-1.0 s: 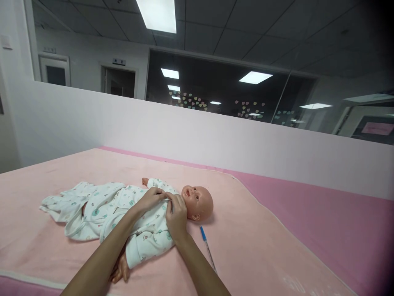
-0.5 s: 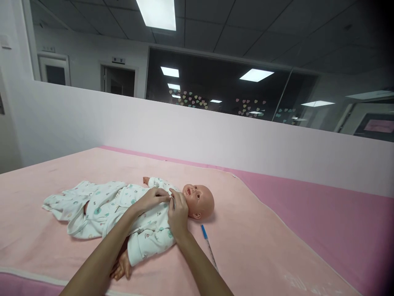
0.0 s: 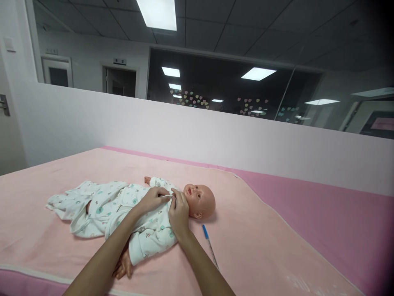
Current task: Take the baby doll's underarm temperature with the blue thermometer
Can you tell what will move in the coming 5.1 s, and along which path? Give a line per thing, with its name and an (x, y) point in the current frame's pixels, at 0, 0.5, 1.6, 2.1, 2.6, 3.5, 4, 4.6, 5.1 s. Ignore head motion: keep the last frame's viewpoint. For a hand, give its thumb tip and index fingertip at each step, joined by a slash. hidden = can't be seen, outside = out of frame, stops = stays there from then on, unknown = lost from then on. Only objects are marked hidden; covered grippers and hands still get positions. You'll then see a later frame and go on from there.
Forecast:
right hand: (175, 197)/(170, 190) (174, 199)/(169, 196) (163, 199)/(161, 197) (164, 198)/(163, 201) (163, 199)/(161, 198) (162, 198)/(162, 200) (151, 203)/(146, 201) (141, 202)/(141, 203) (143, 201)/(142, 203)

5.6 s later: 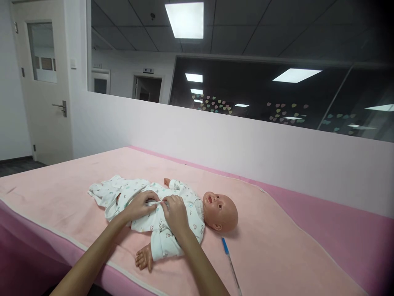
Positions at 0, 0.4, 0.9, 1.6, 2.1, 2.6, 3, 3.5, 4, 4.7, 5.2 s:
blue-tipped thermometer: (231, 264) (231, 264) (231, 264) (231, 264) (231, 264) (231, 264) (231, 264) hidden hidden (322, 109) (237, 181)
left hand: (156, 205)/(161, 204) (157, 204)/(161, 204) (157, 204)/(161, 202) (156, 205)/(159, 203) (158, 203)/(159, 205) (158, 207)/(160, 205) (158, 199)/(158, 201) (191, 187)/(193, 189) (192, 202)/(195, 198) (188, 191)/(191, 188) (189, 193)/(191, 192)
right hand: (163, 201)/(163, 204) (163, 200)/(163, 203) (164, 199)/(164, 202) (163, 201)/(164, 204) (164, 202)/(163, 204) (166, 202)/(163, 205) (214, 232)/(211, 229) unknown

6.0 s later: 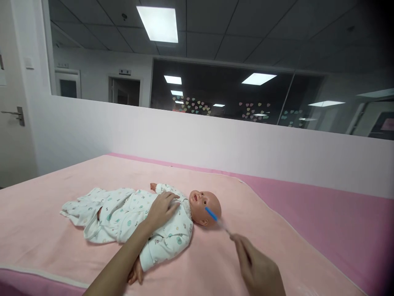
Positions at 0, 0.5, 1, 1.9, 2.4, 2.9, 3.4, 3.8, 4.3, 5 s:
blue-tipped thermometer: (220, 224) (224, 256) stops
left hand: (178, 201)/(180, 198) (178, 204)/(181, 205) (177, 200)/(179, 202) (166, 207)/(167, 207) (164, 205)/(164, 207) (164, 204)/(167, 202) (158, 206)/(157, 206) (146, 214)/(149, 211) (147, 206)/(148, 206) (145, 208)/(148, 208)
right hand: (234, 240)/(228, 237) (190, 212)/(186, 211) (180, 208)/(175, 199) (171, 206)/(170, 205) (170, 206)/(169, 208) (171, 205)/(169, 206) (173, 204)/(171, 206) (173, 203)/(171, 207) stops

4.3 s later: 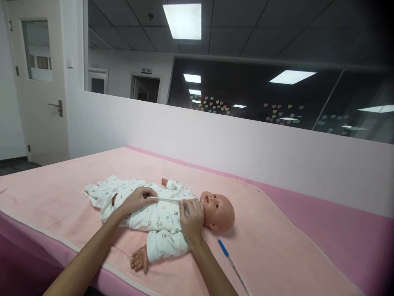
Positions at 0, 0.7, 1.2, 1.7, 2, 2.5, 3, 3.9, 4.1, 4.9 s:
blue-tipped thermometer: (233, 266) (233, 266) (233, 266) (242, 241) hidden hidden hidden hidden hidden hidden
left hand: (157, 200)/(158, 200) (155, 202)/(158, 202) (190, 192)/(195, 182) (185, 189)/(180, 198) (183, 184)/(177, 194) (174, 177)/(175, 177) (177, 187)/(180, 190) (177, 196)/(177, 195) (176, 196)/(177, 192) (175, 196)/(178, 190)
right hand: (182, 202)/(181, 207) (182, 204)/(181, 208) (220, 234)/(216, 228) (250, 255)/(245, 254) (192, 198)/(189, 204) (189, 200)/(183, 200) (189, 200)/(184, 201) (223, 198)/(215, 198) stops

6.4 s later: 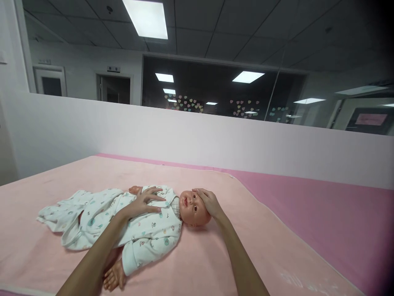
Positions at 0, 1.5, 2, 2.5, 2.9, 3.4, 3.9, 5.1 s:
blue-tipped thermometer: hidden (157, 185) (177, 214) (202, 250) (199, 244) stops
left hand: (160, 208)/(164, 200) (150, 186)/(153, 186) (147, 185)/(150, 190) (169, 207)/(174, 196) (162, 201)/(170, 198) (164, 200)/(169, 200) (164, 200)/(171, 199) (163, 201)/(168, 201)
right hand: (197, 190)/(192, 191) (181, 180)/(180, 178) (197, 217)/(197, 214) (196, 253)/(195, 260) (166, 204)/(161, 203) (169, 204)/(163, 198) (169, 202)/(164, 202) (169, 202)/(166, 198)

